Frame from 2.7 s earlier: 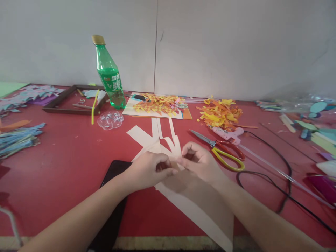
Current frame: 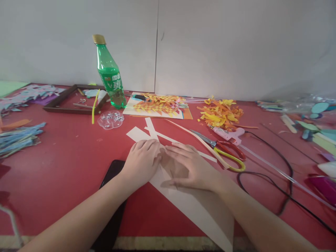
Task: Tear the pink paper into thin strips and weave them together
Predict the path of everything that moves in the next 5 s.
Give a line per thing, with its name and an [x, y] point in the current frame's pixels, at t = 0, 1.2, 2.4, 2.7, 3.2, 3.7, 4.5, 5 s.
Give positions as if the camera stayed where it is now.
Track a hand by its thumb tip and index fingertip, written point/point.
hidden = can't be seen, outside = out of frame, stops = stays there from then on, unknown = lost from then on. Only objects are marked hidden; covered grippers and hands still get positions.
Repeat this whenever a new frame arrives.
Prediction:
wide pale pink paper strip: [159, 148] [164, 149] [176, 136] [174, 136] [176, 152] [187, 154] [210, 169] [211, 166]
left hand: [158, 154]/[159, 145] [164, 143]/[162, 134] [157, 140]/[148, 133] [153, 139]/[147, 132] [164, 145]/[157, 146] [164, 150]/[163, 147] [169, 157]/[168, 156] [171, 163]/[172, 163]
right hand: [169, 184]/[164, 151] [185, 157]/[183, 160] [205, 139]/[216, 121] [204, 140]/[227, 119] [184, 152]/[178, 136] [190, 154]/[186, 135] [176, 166]/[172, 163] [175, 167]/[170, 166]

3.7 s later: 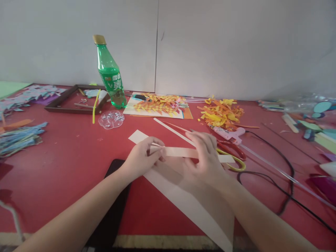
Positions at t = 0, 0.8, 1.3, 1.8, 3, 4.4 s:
wide pale pink paper strip: [186, 153] [209, 168] [211, 165] [212, 164] [198, 146] [201, 163]
left hand: [164, 149]/[163, 147] [169, 156]/[168, 156] [171, 162]/[172, 163] [172, 163]/[173, 162] [167, 153]/[167, 154] [177, 161]/[172, 153]
right hand: [190, 153]/[186, 135] [176, 165]/[172, 162] [175, 167]/[170, 165] [178, 162]/[173, 162] [179, 173]/[177, 173] [181, 161]/[182, 162]

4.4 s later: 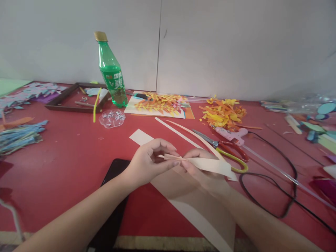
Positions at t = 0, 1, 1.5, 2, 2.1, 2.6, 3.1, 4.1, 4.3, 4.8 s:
wide pale pink paper strip: [204, 164] [206, 156] [206, 156] [208, 155] [208, 158] [208, 162] [215, 147] [206, 148] [208, 146] [209, 150]
left hand: [179, 162]/[174, 153] [178, 158]/[173, 154] [178, 158]/[173, 155] [177, 158]/[172, 154] [177, 159]/[172, 153] [177, 164]/[178, 158] [168, 150]/[162, 148] [173, 157]/[175, 150] [172, 159]/[175, 153] [178, 163]/[178, 167]
right hand: [183, 162]/[184, 163] [185, 156]/[187, 163] [186, 155]/[189, 165] [186, 154]/[185, 164] [185, 155]/[185, 166] [180, 162]/[182, 169] [191, 146]/[193, 158] [188, 151]/[186, 157] [186, 153]/[185, 160] [182, 160]/[184, 170]

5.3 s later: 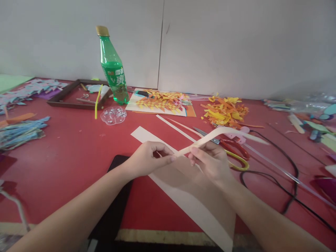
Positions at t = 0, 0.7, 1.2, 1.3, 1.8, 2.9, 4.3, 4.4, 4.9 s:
wide pale pink paper strip: [211, 136] [209, 138] [203, 144] [204, 143] [195, 147] [186, 155] [170, 172] [170, 172] [167, 176]
left hand: [178, 158]/[174, 161] [183, 163]/[182, 167] [179, 162]/[176, 167] [179, 162]/[176, 168] [180, 159]/[177, 166] [180, 164]/[175, 170] [179, 163]/[172, 172] [178, 164]/[170, 173] [179, 163]/[176, 172]
right hand: [191, 148]/[192, 153] [183, 154]/[182, 160] [186, 152]/[187, 161] [185, 151]/[188, 161] [185, 153]/[184, 161] [187, 152]/[187, 160] [183, 155]/[183, 163] [184, 154]/[185, 163] [182, 156]/[183, 163]

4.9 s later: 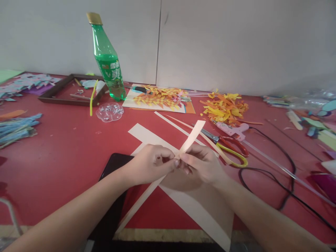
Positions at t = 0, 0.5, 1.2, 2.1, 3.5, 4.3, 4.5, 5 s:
wide pale pink paper strip: [165, 175] [165, 177] [164, 182] [160, 192] [152, 193] [156, 194] [153, 196] [192, 169]
left hand: [178, 161]/[175, 170] [181, 164]/[178, 173] [182, 166]/[178, 178] [183, 168]/[177, 184] [181, 163]/[178, 177] [177, 163]/[172, 176] [177, 165]/[169, 178] [166, 136]/[165, 138]
right hand: [181, 155]/[182, 162] [182, 153]/[185, 162] [183, 152]/[185, 160] [182, 153]/[186, 161] [183, 153]/[186, 162] [179, 155]/[185, 163] [192, 140]/[196, 147] [189, 142]/[186, 148]

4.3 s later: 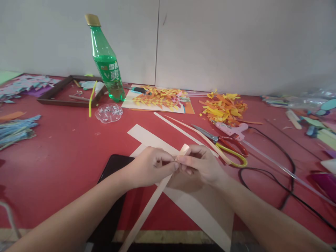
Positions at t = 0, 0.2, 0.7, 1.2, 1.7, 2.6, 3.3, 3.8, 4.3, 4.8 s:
wide pale pink paper strip: [155, 196] [152, 198] [192, 169] [195, 190] [190, 195] [195, 197] [189, 187] [168, 154] [169, 145] [138, 127]
left hand: [176, 164]/[171, 177] [177, 166]/[168, 179] [165, 137]/[164, 139] [169, 141]/[164, 143] [177, 153]/[174, 153] [175, 153]/[173, 157] [181, 160]/[175, 165] [159, 130]/[156, 143] [177, 153]/[171, 156] [144, 122]/[141, 130]
right hand: [178, 156]/[185, 164] [191, 140]/[196, 148] [188, 142]/[186, 149] [174, 166]/[183, 169] [178, 156]/[182, 160] [179, 158]/[181, 160] [178, 163]/[180, 163] [179, 165]/[183, 164] [179, 162]/[183, 163] [185, 160]/[188, 160]

